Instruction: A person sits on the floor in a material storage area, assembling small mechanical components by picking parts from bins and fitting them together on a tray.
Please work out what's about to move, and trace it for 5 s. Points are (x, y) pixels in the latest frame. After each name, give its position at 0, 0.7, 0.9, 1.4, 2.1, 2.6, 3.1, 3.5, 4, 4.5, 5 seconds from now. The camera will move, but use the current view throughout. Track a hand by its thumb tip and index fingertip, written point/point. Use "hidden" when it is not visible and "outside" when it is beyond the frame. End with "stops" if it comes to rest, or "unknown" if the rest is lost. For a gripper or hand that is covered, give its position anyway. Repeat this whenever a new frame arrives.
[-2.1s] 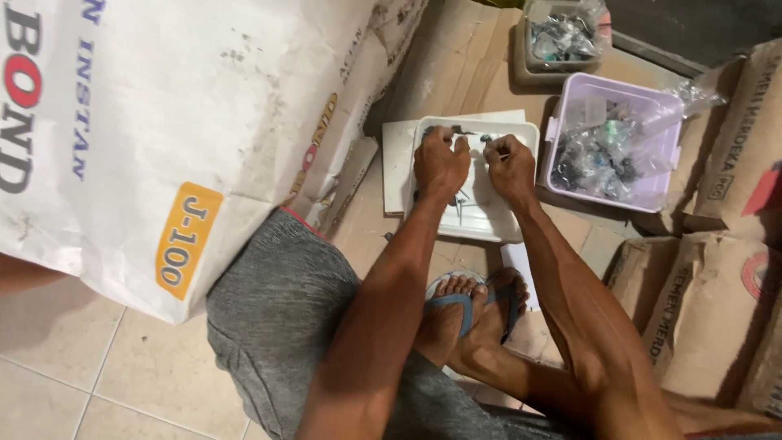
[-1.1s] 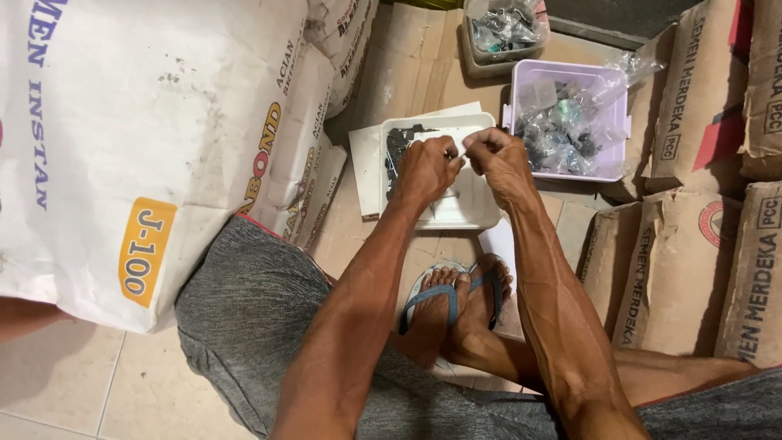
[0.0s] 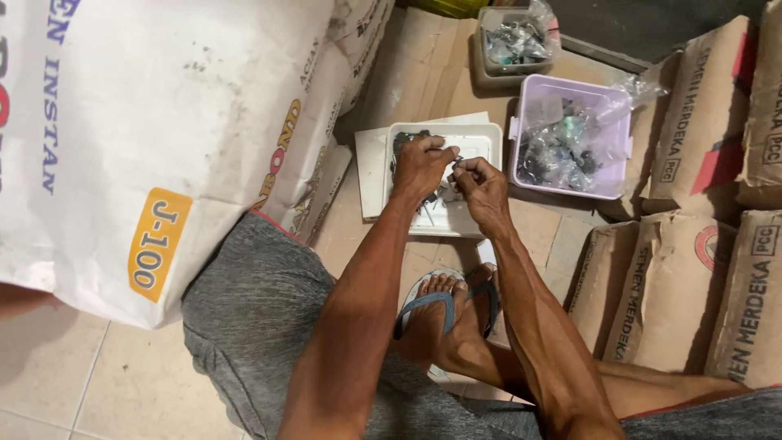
metal roofing nail: hidden hidden hidden hidden hidden (458, 179) (458, 164) (456, 155) (439, 162) stops
left hand: (457, 150)/(444, 144) (459, 170)/(461, 170) (459, 170)/(466, 170) (453, 193)/(452, 195) (413, 176)/(405, 169) (439, 173)/(433, 166) (462, 154)/(457, 151) (457, 172)/(457, 166) (443, 192)/(443, 183) (437, 169)/(430, 159) (436, 178)/(431, 171)
right hand: (457, 173)/(454, 171) (468, 171)/(477, 166) (472, 167)/(471, 168) (472, 169)/(471, 181) (440, 177)/(437, 168) (460, 189)/(456, 186) (461, 169)/(462, 165) (466, 169)/(468, 166) (481, 171)/(478, 180) (456, 207)/(461, 203) (454, 201)/(458, 195)

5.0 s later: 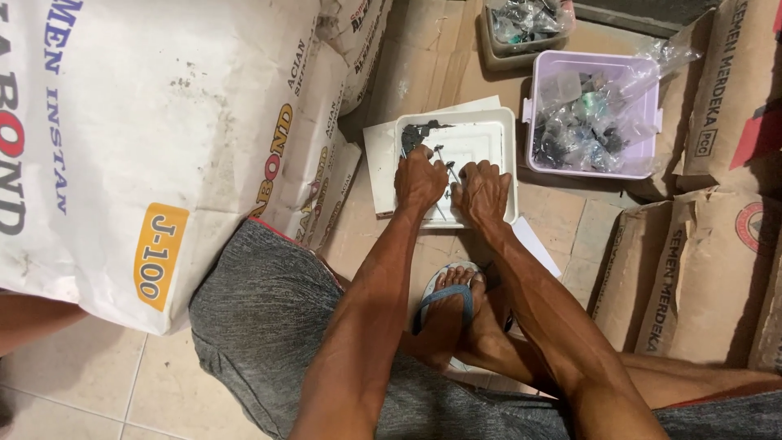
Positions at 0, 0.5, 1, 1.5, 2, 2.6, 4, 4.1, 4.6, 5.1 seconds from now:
metal roofing nail: (452, 170) (448, 154) (461, 149) hidden hidden hidden hidden hidden hidden hidden
left hand: (437, 163)/(433, 157) (447, 138)/(442, 136) (456, 156)/(461, 156) (432, 155)/(420, 135) (419, 142)/(412, 130) (421, 140)/(420, 141) (478, 120)/(472, 115) (503, 109)/(500, 101) (440, 159)/(443, 149) (416, 155)/(422, 145)
right hand: (461, 185)/(465, 179) (454, 159)/(450, 157) (466, 144)/(468, 142) (469, 167)/(476, 160) (450, 158)/(454, 160) (449, 159)/(447, 160) (481, 160)/(485, 154) (470, 164)/(480, 154) (448, 193)/(449, 187) (487, 163)/(475, 151)

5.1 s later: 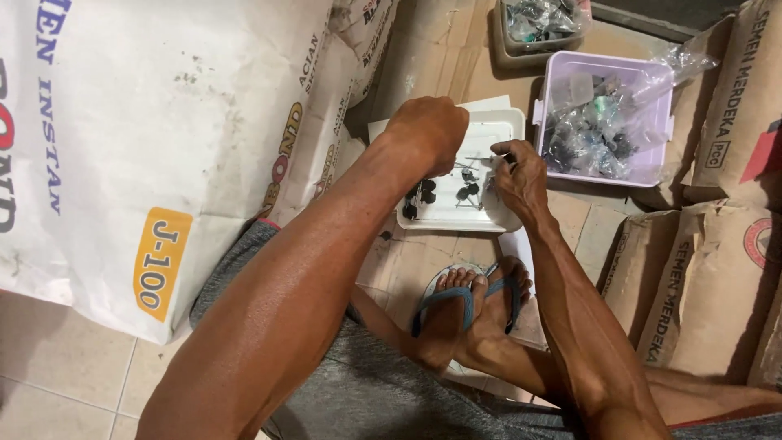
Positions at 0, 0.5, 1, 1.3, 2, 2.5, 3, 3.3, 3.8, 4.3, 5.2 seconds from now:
metal roofing nail: hidden hidden hidden hidden hidden (467, 182) (502, 110) (526, 101) (510, 113) (492, 119) hidden
left hand: (434, 156)/(440, 146) (431, 146)/(426, 142) (434, 151)/(429, 143) (431, 152)/(431, 146) (429, 154)/(436, 149) (435, 155)/(439, 148) (485, 110)/(494, 108) (474, 111)/(482, 114) (476, 117)/(481, 124) (472, 107)/(475, 123) (451, 142)/(453, 140)
right hand: (502, 165)/(491, 152) (479, 195)/(478, 180) (498, 170)/(490, 164) (484, 176)/(482, 173) (469, 190)/(460, 182) (466, 191)/(464, 188) (497, 121)/(501, 118) (509, 110)/(536, 92) (502, 109)/(517, 93) (489, 118)/(493, 104) (474, 188)/(474, 180)

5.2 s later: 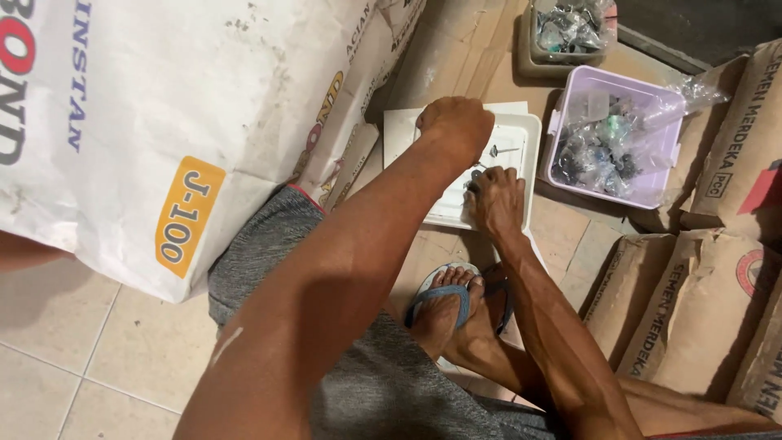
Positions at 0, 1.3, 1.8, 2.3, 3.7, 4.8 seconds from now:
metal roofing nail: (474, 181) (498, 124) (527, 114) (518, 122) hidden hidden
metal roofing nail: hidden hidden hidden hidden (473, 184) (509, 118)
left hand: (461, 143)/(463, 142) (471, 118)/(471, 118) (476, 124)/(477, 128) (487, 120)/(482, 122) (462, 144)/(465, 143) (507, 110)/(504, 120)
right hand: (474, 193)/(475, 185) (490, 132)/(493, 135) (507, 127)/(538, 105) (506, 121)/(525, 117) (475, 185)/(471, 181) (512, 124)/(513, 118)

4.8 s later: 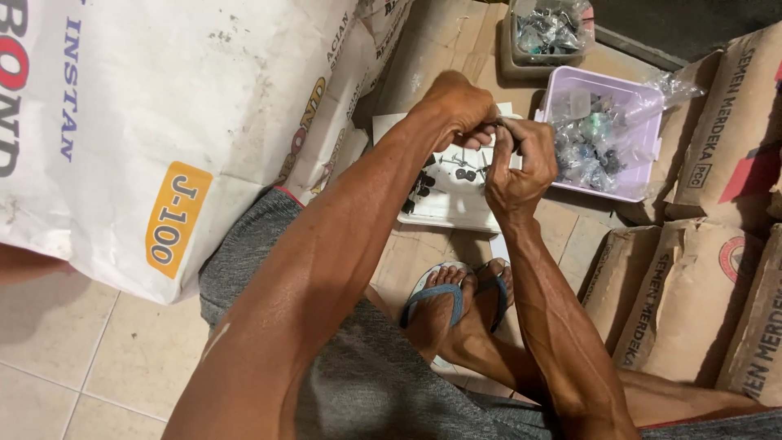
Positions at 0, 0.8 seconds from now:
left hand: (496, 116)/(494, 126) (480, 114)/(489, 124)
right hand: (501, 130)/(502, 123) (495, 137)/(493, 139)

